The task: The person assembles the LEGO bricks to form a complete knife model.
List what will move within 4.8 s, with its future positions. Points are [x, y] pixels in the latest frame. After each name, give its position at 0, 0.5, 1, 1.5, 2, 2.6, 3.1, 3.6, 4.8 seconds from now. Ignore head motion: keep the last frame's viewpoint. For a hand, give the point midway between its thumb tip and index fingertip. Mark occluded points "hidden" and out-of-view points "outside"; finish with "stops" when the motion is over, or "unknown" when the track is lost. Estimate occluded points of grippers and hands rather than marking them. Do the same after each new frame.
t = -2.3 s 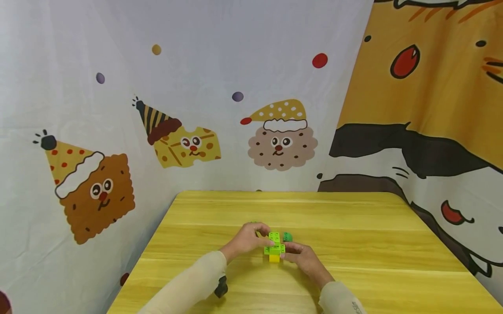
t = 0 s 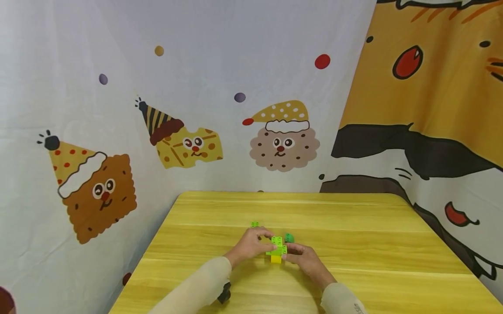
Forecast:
left hand: [279, 243] [279, 244] [278, 242] [270, 231] [263, 222] [255, 218] [253, 220] [253, 224] [255, 228]

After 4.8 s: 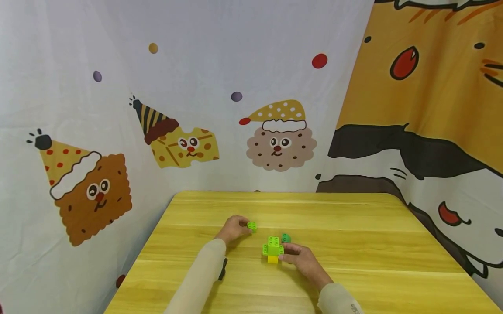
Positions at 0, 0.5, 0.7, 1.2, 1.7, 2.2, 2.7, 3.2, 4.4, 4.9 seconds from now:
lime green square brick: [252, 227] [252, 224] [252, 223] [256, 219] [257, 217] [262, 214] [265, 216] [269, 220] [274, 232] [273, 236]
left hand: [252, 228] [252, 226] [253, 225] [256, 221] [258, 218] [261, 215] [265, 217] [269, 222] [274, 234] [273, 237]

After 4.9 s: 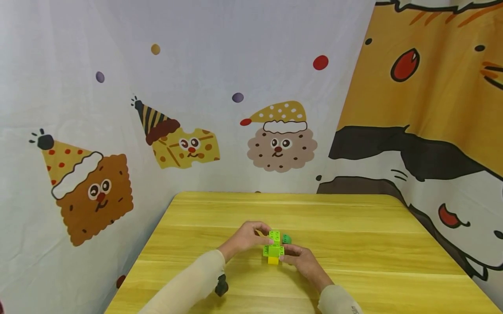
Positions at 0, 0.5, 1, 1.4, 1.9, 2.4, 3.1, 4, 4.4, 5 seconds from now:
left hand: [274, 238] [275, 240] [276, 240] [277, 241] [276, 241] [274, 240] [266, 244] [268, 253] stops
right hand: [280, 253] [280, 253] [280, 253] [281, 254] [281, 254] [280, 253] [280, 253] [281, 253] [284, 248] [295, 238]

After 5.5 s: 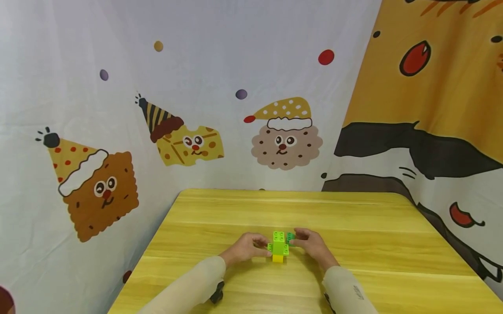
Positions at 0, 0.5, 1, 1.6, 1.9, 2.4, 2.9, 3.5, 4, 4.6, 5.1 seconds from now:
dark green sloped brick: [290, 237] [290, 237] [291, 236] [290, 232] [290, 228] [289, 222] [282, 224] [278, 230] stops
right hand: [294, 236] [292, 239] [293, 239] [291, 234] [290, 230] [290, 224] [283, 226] [278, 233] stops

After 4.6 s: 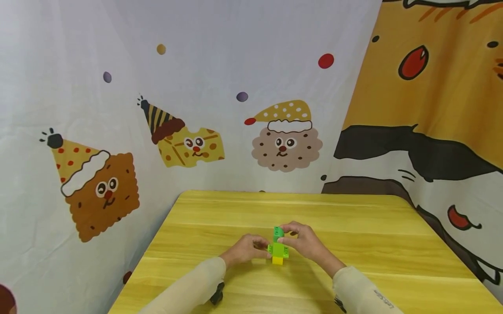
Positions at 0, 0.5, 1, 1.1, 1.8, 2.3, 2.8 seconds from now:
left hand: [273, 252] [273, 252] [273, 253] [273, 253] [273, 252] [272, 247] [273, 241]

